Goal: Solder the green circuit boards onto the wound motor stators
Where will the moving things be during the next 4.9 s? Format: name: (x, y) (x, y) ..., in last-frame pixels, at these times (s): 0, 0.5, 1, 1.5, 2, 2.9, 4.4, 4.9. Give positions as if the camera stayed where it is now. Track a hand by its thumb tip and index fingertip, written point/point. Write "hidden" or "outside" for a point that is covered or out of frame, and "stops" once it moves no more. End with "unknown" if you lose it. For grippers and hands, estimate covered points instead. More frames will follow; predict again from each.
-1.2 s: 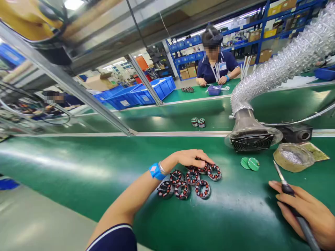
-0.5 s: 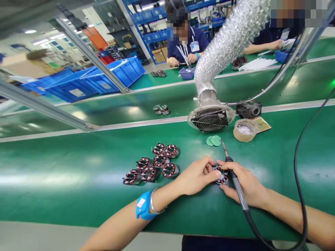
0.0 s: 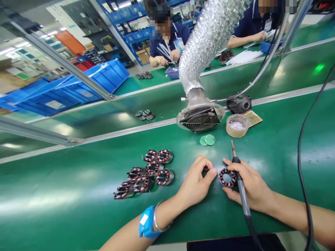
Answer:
soldering iron: (240, 183) (240, 185) (238, 184) (241, 181) (241, 181) (264, 184) (248, 188) (282, 215)
round green circuit board: (210, 140) (210, 140) (210, 140) (210, 140) (210, 140) (236, 173) (228, 177) (232, 177)
left hand: (217, 169)/(214, 173) (211, 171)/(209, 175) (212, 178)/(204, 175) (214, 189)/(207, 204) (211, 140)/(211, 139) (214, 189)/(219, 159) (228, 179)/(224, 180) (227, 181)/(227, 184)
right hand: (229, 183)/(227, 171) (230, 184)/(225, 170) (230, 186)/(223, 173) (230, 183)/(226, 168) (234, 185)/(228, 170) (241, 181)/(242, 167) (235, 176)/(226, 170) (266, 205)/(247, 186)

